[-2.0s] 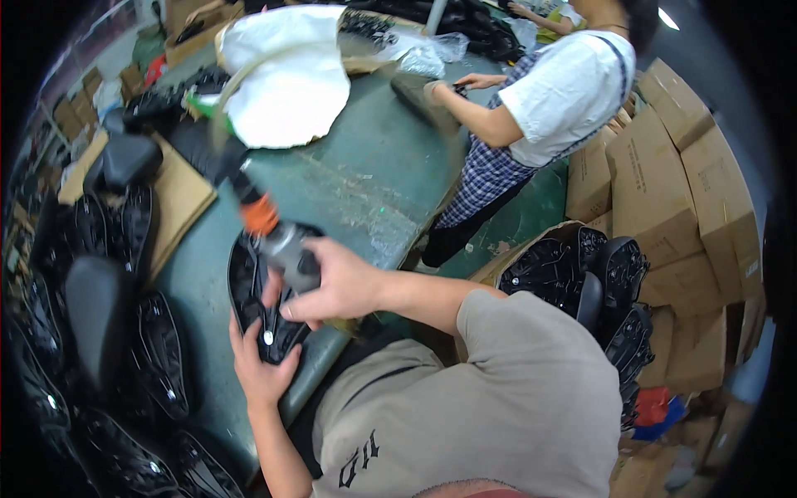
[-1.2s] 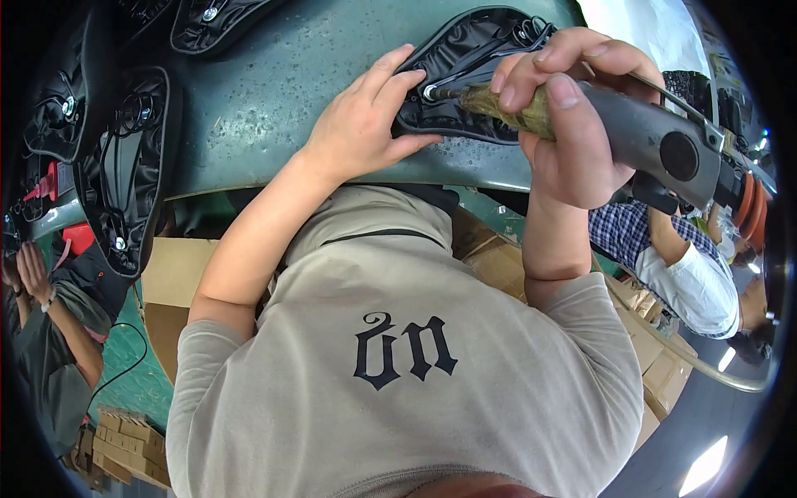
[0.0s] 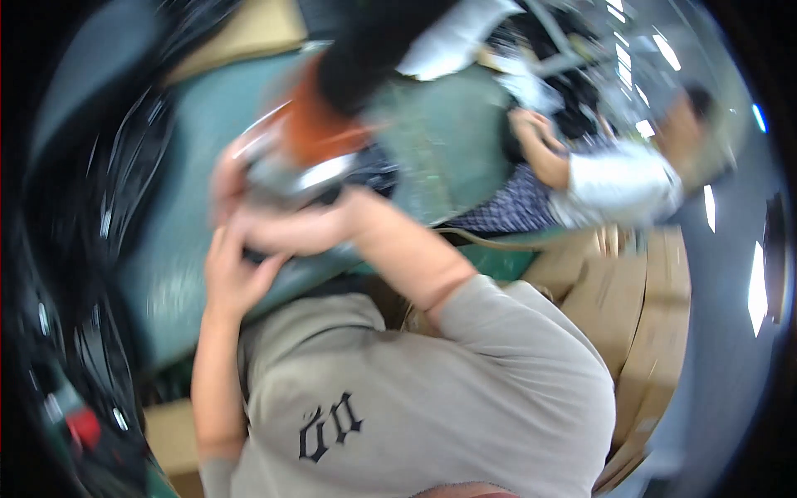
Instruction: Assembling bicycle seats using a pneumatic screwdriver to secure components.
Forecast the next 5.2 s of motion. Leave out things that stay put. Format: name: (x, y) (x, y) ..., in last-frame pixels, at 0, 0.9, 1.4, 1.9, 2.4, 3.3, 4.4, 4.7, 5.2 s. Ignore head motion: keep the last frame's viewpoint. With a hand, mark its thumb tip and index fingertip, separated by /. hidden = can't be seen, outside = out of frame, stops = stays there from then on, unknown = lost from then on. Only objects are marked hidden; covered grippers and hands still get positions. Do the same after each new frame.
pneumatic screwdriver: (289, 168) (554, 219) (433, 228) (368, 261) (457, 227) (346, 142) (614, 309) (645, 392) (366, 126)
black bicycle seat: (342, 193) (359, 250) (229, 278) (214, 275) (216, 316) (207, 306) hidden hidden hidden
left hand: (283, 252)/(259, 210) (220, 304)/(178, 251) (242, 224)/(225, 198) (241, 225)/(231, 204) (219, 259)/(231, 232) (225, 262)/(231, 238) unknown
right hand: (243, 222)/(236, 193) (469, 217)/(500, 170) (415, 216)/(404, 168) (331, 258)/(341, 223) (499, 215)/(455, 164) (327, 139)/(306, 125) (572, 380)/(562, 375) (634, 409)/(612, 450) (316, 151)/(315, 112)

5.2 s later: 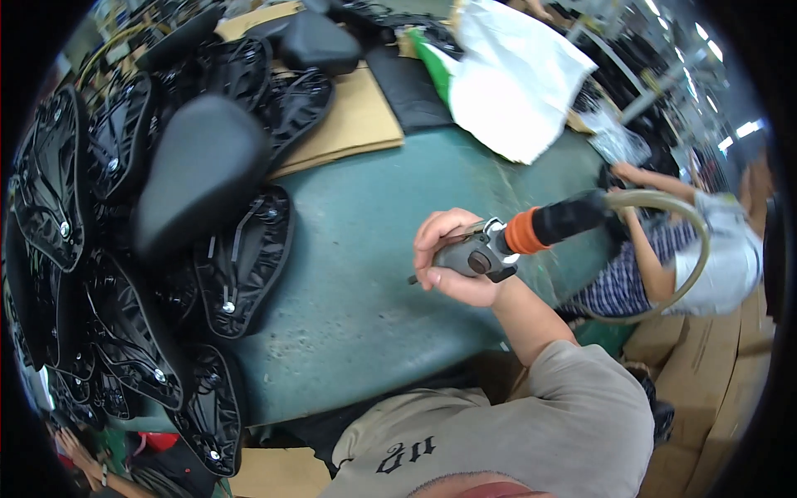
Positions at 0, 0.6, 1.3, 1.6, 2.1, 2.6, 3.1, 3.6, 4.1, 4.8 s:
pneumatic screwdriver: (471, 256) (423, 232) (422, 178) (430, 194) (430, 195) (428, 185) (448, 179) (449, 197) (446, 207) (488, 264)
black bicycle seat: (742, 230) (742, 230) (742, 230) (742, 230) (742, 230) (742, 230) (429, 18) (362, 15) (371, 12) (530, 79)
black bicycle seat: (359, 10) (359, 10) (359, 10) (359, 10) (348, 19) (397, 30) (402, 43) (513, 82) stops
left hand: (94, 468)/(98, 459) (301, 468)/(303, 465) (349, 18)/(342, 20) outside/(305, 3) (331, 8)/(316, 8) (380, 46)/(356, 34) (452, 73)/(447, 54) (313, 14)/(312, 6) (322, 24)/(312, 14) (446, 75)/(412, 50)
right hand: (429, 279)/(425, 247) (402, 244)/(393, 214) (408, 169)/(399, 163) (416, 193)/(412, 189) (415, 196)/(407, 190) (414, 189)/(406, 178) (435, 195)/(418, 175) (434, 218)/(416, 198) (440, 223)/(411, 209) (481, 301)/(457, 280)

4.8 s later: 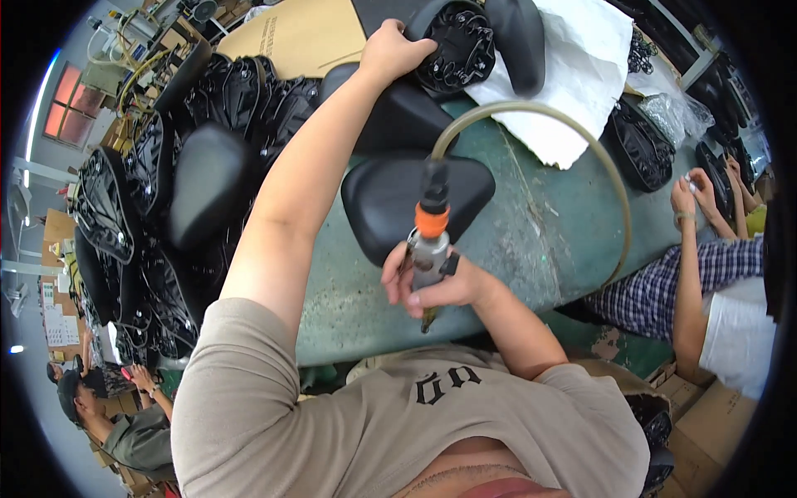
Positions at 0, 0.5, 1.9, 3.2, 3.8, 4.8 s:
pneumatic screwdriver: (428, 264) (510, 295) (340, 206) (347, 215) (381, 226) (350, 301)
black bicycle seat: (405, 199) (405, 222) (373, 309) (369, 296) (334, 298) (316, 296)
black bicycle seat: (453, 45) (486, 113) stops
left hand: (427, 50)/(394, 29) (412, 248)/(405, 201) (357, 276)/(351, 275) (328, 284)/(329, 289) (337, 278)/(339, 255) (330, 281)/(311, 259)
right hand: (411, 302)/(388, 277) (458, 314)/(447, 258) (311, 221)/(307, 196) (337, 202)/(294, 175) (381, 221)/(339, 200) (365, 301)/(317, 265)

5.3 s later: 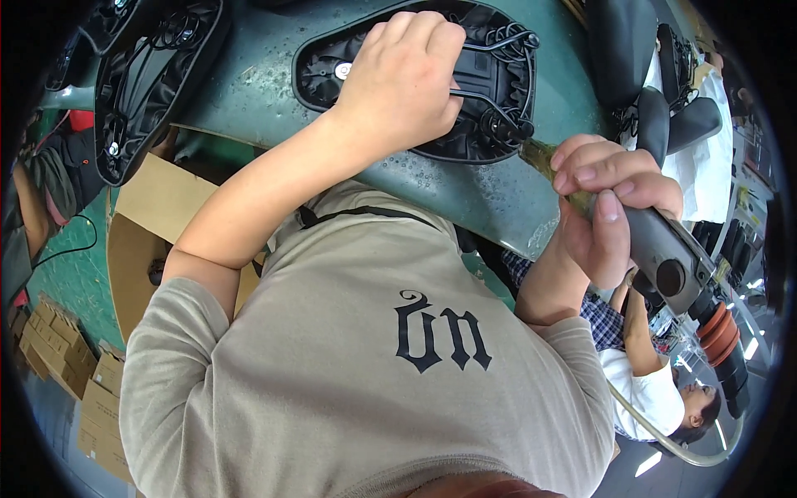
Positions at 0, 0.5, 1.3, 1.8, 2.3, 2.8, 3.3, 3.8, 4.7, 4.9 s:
pneumatic screwdriver: (635, 237) (633, 246) (636, 156) (635, 193) (626, 216) (636, 216) (653, 222) (693, 234) (679, 84) (676, 74)
black bicycle seat: (430, 85) (444, 100) (163, 269) hidden hidden hidden hidden hidden hidden hidden
black bicycle seat: (619, 47) (619, 47) (619, 47) (619, 47) (627, 39) (598, 94) (647, 192) (483, 123) (470, 132) (464, 129)
left hand: (444, 77)/(453, 47) (459, 91)/(459, 76) (166, 281)/(160, 291) (406, 139)/(435, 127) (630, 36)/(602, 15) (631, 104)/(624, 63) (577, 246)/(631, 191) (372, 117)/(389, 113) (447, 67)/(433, 62) (441, 67)/(426, 60)
right hand: (604, 198)/(636, 185) (596, 201)/(642, 170) (626, 131)/(634, 112) (618, 160)/(641, 150) (613, 180)/(638, 182) (624, 180)/(645, 180) (626, 178)/(647, 178) (696, 202)/(711, 185) (646, 44)/(654, 42) (652, 43)/(659, 31)

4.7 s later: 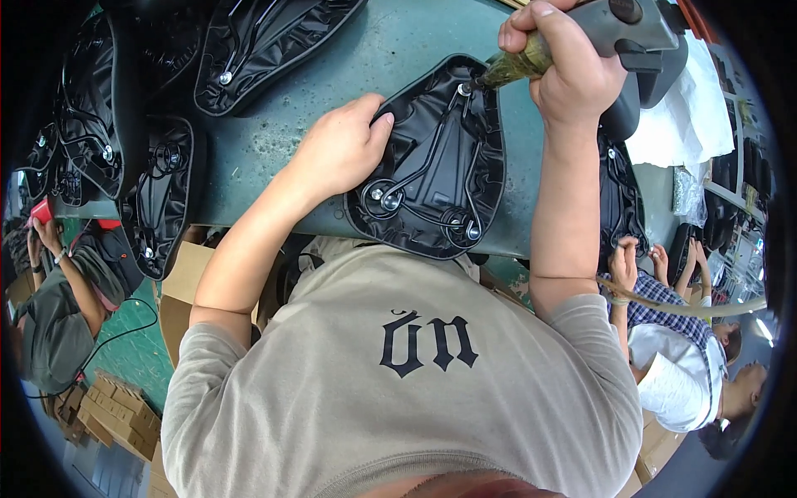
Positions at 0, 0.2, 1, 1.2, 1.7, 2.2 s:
pneumatic screwdriver: (592, 31) (580, 24) (557, 32) (559, 40) (661, 233) (621, 188)
black bicycle seat: (433, 164) (428, 163) (425, 162) (424, 162) (421, 157) (419, 147)
left hand: (386, 118)/(376, 114) (382, 119)/(371, 114) (382, 114)/(365, 119) (381, 116)/(364, 118) (400, 127)/(434, 80) (410, 120)/(439, 96)
right hand: (538, 8)/outside (537, 6)/outside outside (525, 10)/outside (679, 226)/(690, 189) (598, 165)/(605, 142)

